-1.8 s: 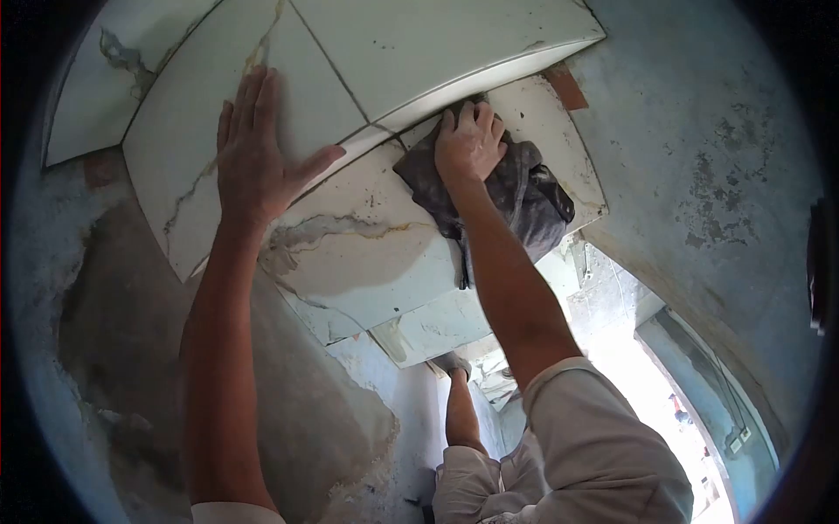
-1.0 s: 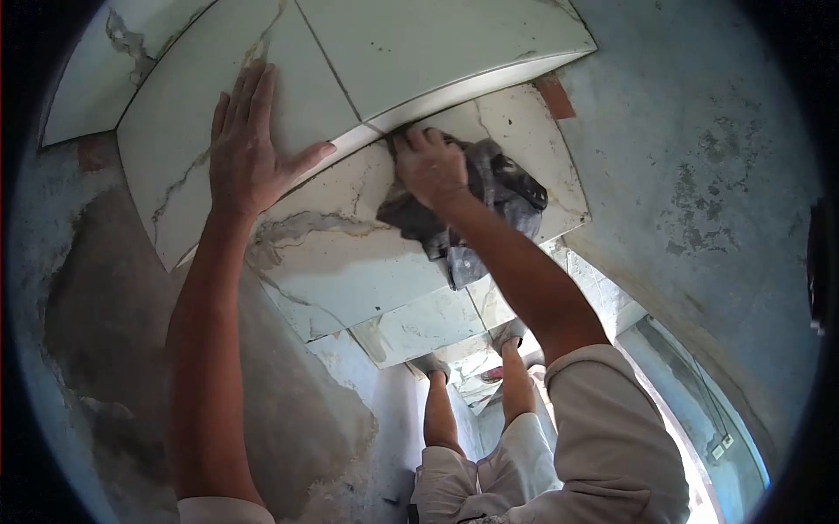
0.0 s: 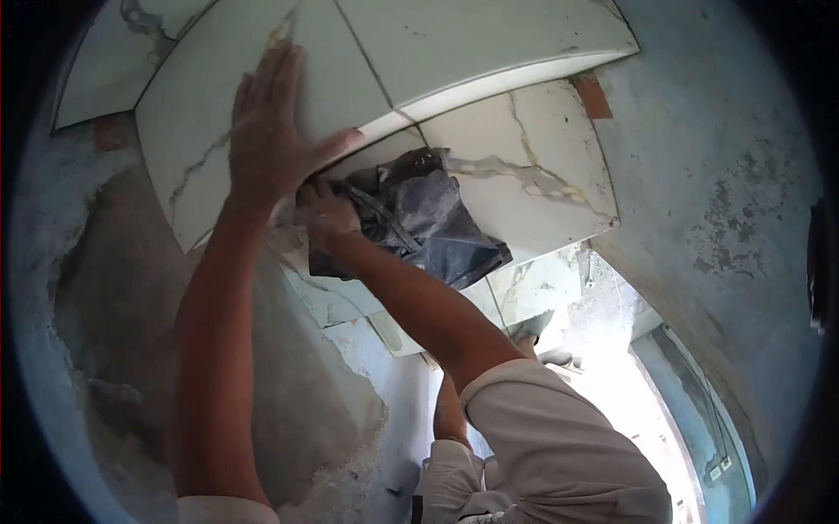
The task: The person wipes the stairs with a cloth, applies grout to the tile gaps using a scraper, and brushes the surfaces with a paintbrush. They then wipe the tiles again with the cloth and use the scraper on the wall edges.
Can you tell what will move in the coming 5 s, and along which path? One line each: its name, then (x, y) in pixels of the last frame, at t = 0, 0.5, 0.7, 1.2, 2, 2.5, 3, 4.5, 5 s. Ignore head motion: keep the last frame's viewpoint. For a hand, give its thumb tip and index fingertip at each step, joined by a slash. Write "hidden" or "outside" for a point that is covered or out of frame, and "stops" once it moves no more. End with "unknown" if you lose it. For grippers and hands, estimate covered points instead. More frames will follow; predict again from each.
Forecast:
dark gray cloth: (409, 220) (398, 239) (363, 235) (380, 232) (459, 384) (454, 377) (409, 394) (328, 260) (318, 266)
right hand: (315, 202)/(313, 185) (312, 203)/(318, 190) (286, 226)/(289, 206) (295, 217)/(296, 197) (488, 385)/(472, 364) (487, 389)/(459, 360) (473, 349)/(469, 341) (274, 140)/(253, 74) (273, 137)/(255, 67)

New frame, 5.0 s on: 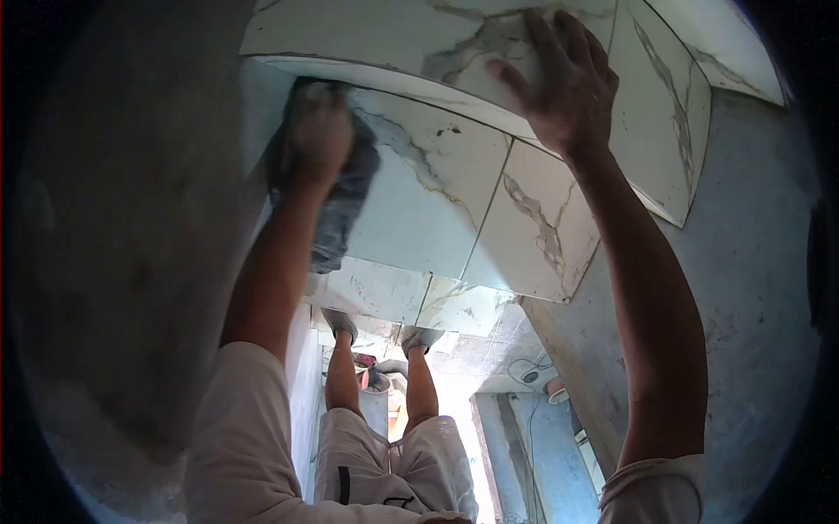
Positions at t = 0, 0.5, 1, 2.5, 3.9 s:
dark gray cloth: (334, 177) (351, 197) (354, 193) (325, 164) (330, 182)
left hand: (347, 110)/(347, 90) (431, 124)/(426, 115) (441, 138)/(447, 120) (342, 102)/(343, 86) (314, 109)/(309, 109)

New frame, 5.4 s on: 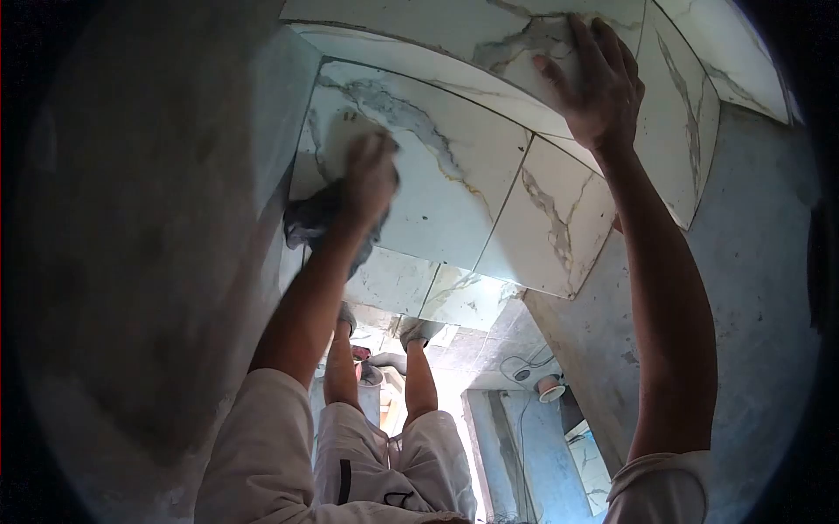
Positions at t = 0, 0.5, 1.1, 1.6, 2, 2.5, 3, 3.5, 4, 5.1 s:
dark gray cloth: (334, 216) (356, 245) (325, 233) (444, 270) (462, 295) (466, 412) (473, 358) (552, 291) (520, 276) (521, 262)
left hand: (390, 162)/(393, 140) (356, 232)/(357, 217) (355, 224)/(338, 194) (494, 292)/(506, 278) (482, 323)/(496, 313) (469, 426)/(474, 415) (483, 340)/(484, 331) (435, 178)/(413, 149) (437, 175)/(414, 141) (436, 174)/(412, 139)
right hand: (538, 54)/(580, 13) (535, 61)/(589, 25) (534, 59)/(589, 22) (543, 57)/(588, 27) (553, 63)/(597, 31) (505, 352)/(506, 307) (471, 362)/(483, 333) (523, 250)/(528, 244) (508, 211)/(512, 204) (522, 220)/(523, 215)

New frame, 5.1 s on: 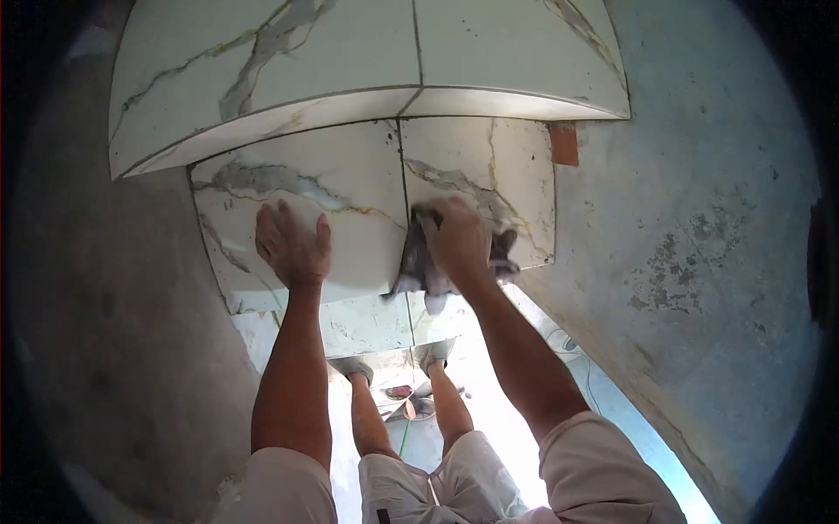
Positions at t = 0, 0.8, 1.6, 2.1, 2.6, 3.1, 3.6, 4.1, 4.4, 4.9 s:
dark gray cloth: (446, 259) (430, 242) (473, 222) (392, 222) (477, 221) (433, 241) (488, 295) (416, 307) (419, 295) (419, 295)
left hand: (321, 215)/(280, 197) (321, 215)/(278, 197) (322, 216)/(281, 199) (322, 215)/(282, 198) (315, 217)/(280, 199) (317, 215)/(286, 195) (315, 214)/(281, 198) (320, 214)/(282, 200) (309, 206)/(270, 195) (306, 237)/(274, 216)
right hand: (423, 215)/(425, 208) (402, 153)/(408, 147) (529, 142)/(537, 144) (325, 154)/(336, 140) (521, 151)/(566, 150) (416, 205)/(405, 171) (537, 302)/(551, 283) (463, 311)/(476, 296) (477, 335)/(500, 317) (531, 441)/(545, 434)

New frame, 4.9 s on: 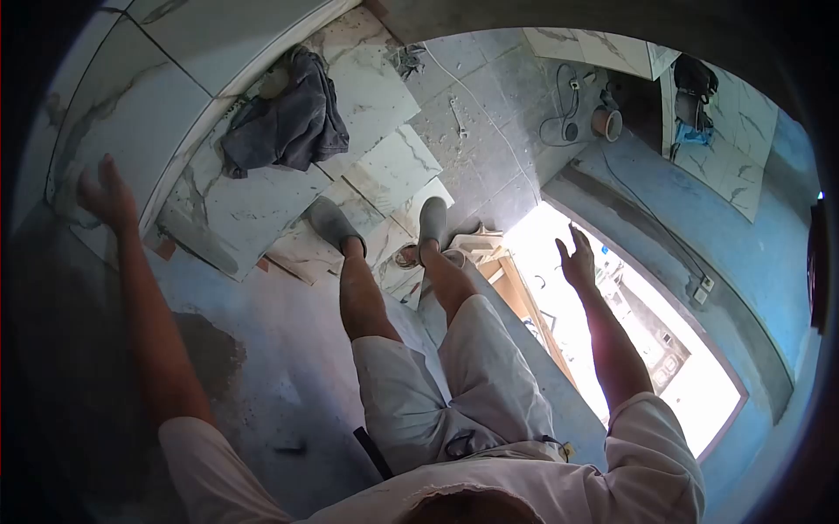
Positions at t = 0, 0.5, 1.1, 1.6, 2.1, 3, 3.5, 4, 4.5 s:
red-handled paintbrush: hidden hidden (408, 293) (408, 293) (408, 293) (408, 293) (408, 293) (448, 267) (538, 208)
left hand: (112, 152)/(90, 163) (234, 283)/(211, 289) (542, 193)/(548, 179) (602, 217)/(610, 208) (587, 221)/(589, 216) (557, 335)/(565, 342) unknown
right hand: (556, 237)/(571, 220) (523, 200)/(529, 182) (562, 293)/(560, 291) (497, 378)/(489, 381) (473, 391)/(465, 394) (448, 313)/(439, 309) unknown

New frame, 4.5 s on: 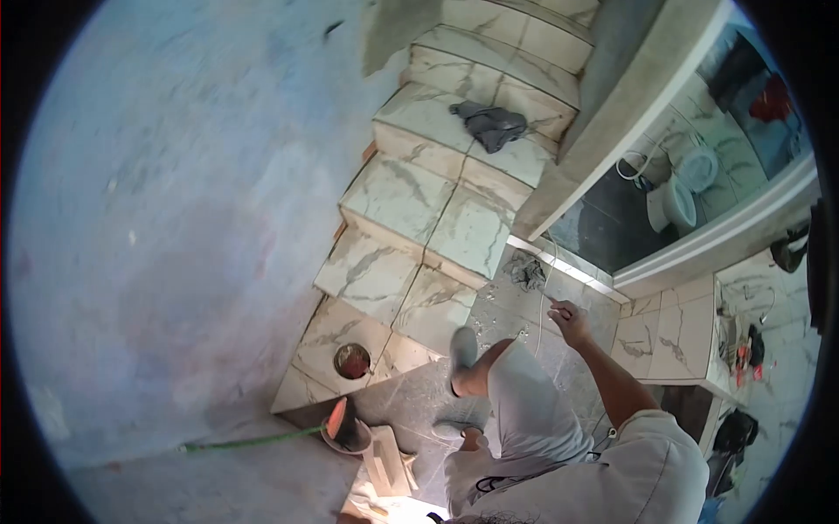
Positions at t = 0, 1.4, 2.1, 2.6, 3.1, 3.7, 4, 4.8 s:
red-handled paintbrush: (557, 305) (554, 75) (562, 72) (564, 75) (565, 76) (566, 67) (570, 116) (576, 99)
left hand: (324, 490)/(316, 503) (488, 50)/(487, 43) (498, 57)/(494, 46) stops
right hand: (548, 310)/(553, 307) (548, 72)/(551, 76) (561, 72)/(563, 70) (563, 75)/(567, 76) (564, 76)/(566, 76) (563, 69)/(564, 64) (563, 112)/(565, 115) (573, 99)/(578, 100)

